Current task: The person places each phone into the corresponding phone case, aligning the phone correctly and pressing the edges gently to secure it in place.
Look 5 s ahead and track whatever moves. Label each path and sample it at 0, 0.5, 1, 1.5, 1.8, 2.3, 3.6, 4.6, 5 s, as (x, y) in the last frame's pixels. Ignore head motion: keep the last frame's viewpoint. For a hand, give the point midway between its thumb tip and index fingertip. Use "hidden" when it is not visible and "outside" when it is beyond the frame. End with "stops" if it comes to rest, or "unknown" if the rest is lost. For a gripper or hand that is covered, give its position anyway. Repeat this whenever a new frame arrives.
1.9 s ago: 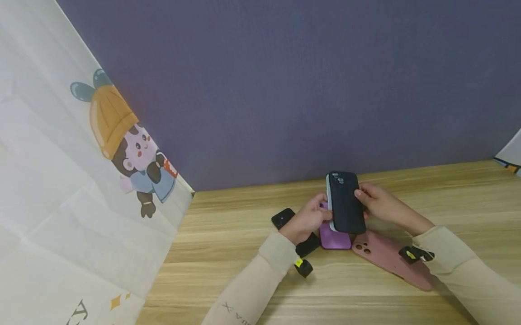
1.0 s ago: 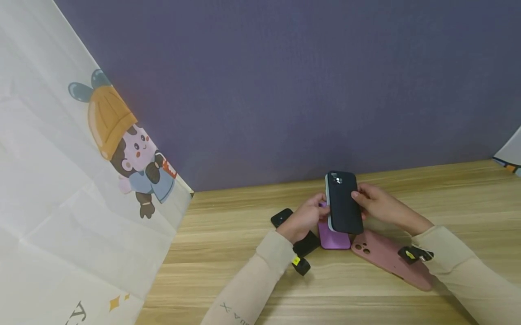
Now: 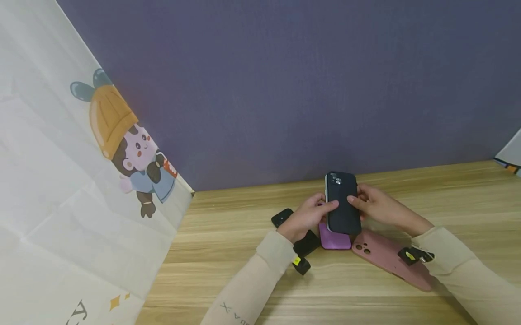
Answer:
black phone case with two round lens holes: (343, 203) (343, 203) (343, 204) (343, 205) (343, 205) (342, 205) (347, 192) stops
left hand: (341, 205) (341, 207) (340, 207) (341, 208) (340, 208) (339, 208) (341, 214) stops

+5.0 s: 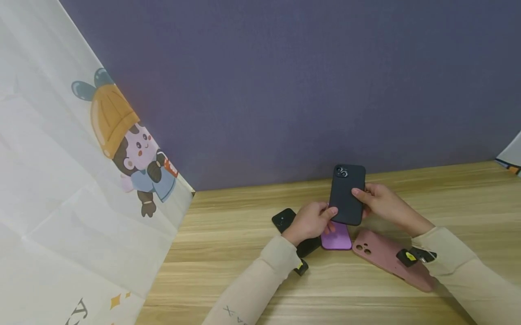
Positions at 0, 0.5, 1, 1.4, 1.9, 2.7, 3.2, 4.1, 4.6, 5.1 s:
black phone case with two round lens holes: (347, 195) (347, 194) (347, 196) (348, 194) (347, 194) (341, 203) (343, 208) (346, 210) stops
left hand: (341, 216) (341, 215) (340, 218) (341, 217) (341, 214) (334, 205) (337, 208) (339, 211) stops
right hand: (355, 195) (356, 194) (356, 195) (356, 194) (356, 193) (348, 201) (357, 189) (361, 186) stops

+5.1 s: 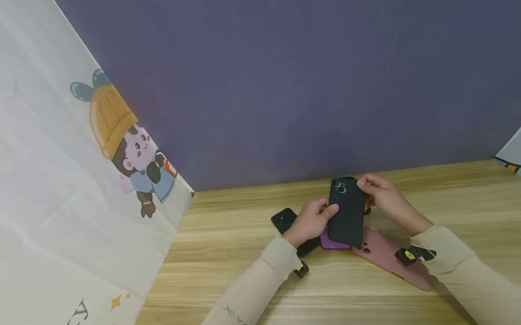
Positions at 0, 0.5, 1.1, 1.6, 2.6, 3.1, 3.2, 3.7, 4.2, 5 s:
black phone case with two round lens holes: (346, 211) (346, 211) (343, 211) (340, 206) (341, 201) (338, 208) (338, 208) (336, 211) stops
left hand: (339, 211) (339, 211) (336, 210) (332, 207) (332, 188) (326, 186) (326, 187) (324, 190) stops
right hand: (362, 186) (362, 186) (352, 190) (349, 198) (349, 194) (345, 200) (345, 200) (344, 204) stops

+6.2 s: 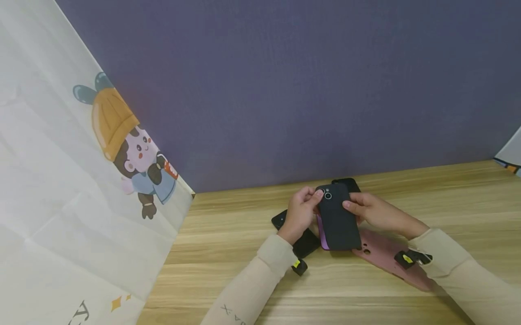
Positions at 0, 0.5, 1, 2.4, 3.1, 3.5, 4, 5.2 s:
black phone case with two round lens holes: (339, 217) (339, 214) (340, 205) (336, 214) (335, 210) (336, 207) stops
right hand: (344, 206) (344, 203) (344, 195) (347, 209) (350, 208) (350, 205) (350, 200) (347, 203)

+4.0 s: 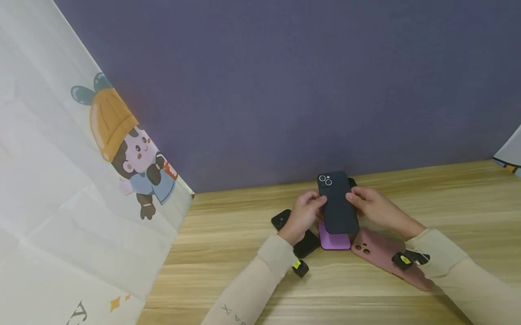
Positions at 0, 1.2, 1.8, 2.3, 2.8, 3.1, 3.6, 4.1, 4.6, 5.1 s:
black phone case with two round lens holes: (338, 202) (335, 204) (336, 204) (336, 203) (349, 193) (361, 191) (380, 195) (387, 202) (382, 203) (381, 204)
left hand: (331, 201) (328, 201) (329, 202) (330, 202) (331, 203) (331, 202) (332, 203) (331, 203) (325, 204) (330, 219)
right hand: (349, 200) (346, 203) (346, 204) (349, 203) (361, 193) (374, 190) (393, 195) (399, 199) stops

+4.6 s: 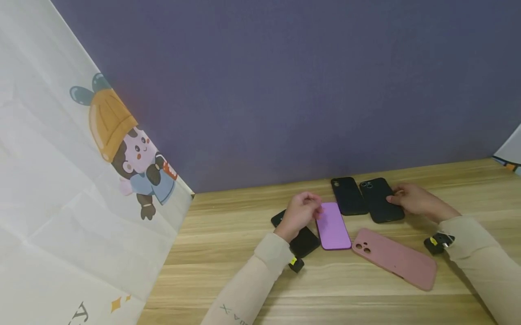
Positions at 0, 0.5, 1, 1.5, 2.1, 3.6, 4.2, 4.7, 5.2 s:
left hand: (325, 202) (330, 216) (339, 232) (347, 235) (348, 237) (339, 232) (335, 226) stops
right hand: (395, 193) (395, 197) (392, 197) (370, 200) (361, 213) (356, 224) (355, 225) (349, 216) (349, 213)

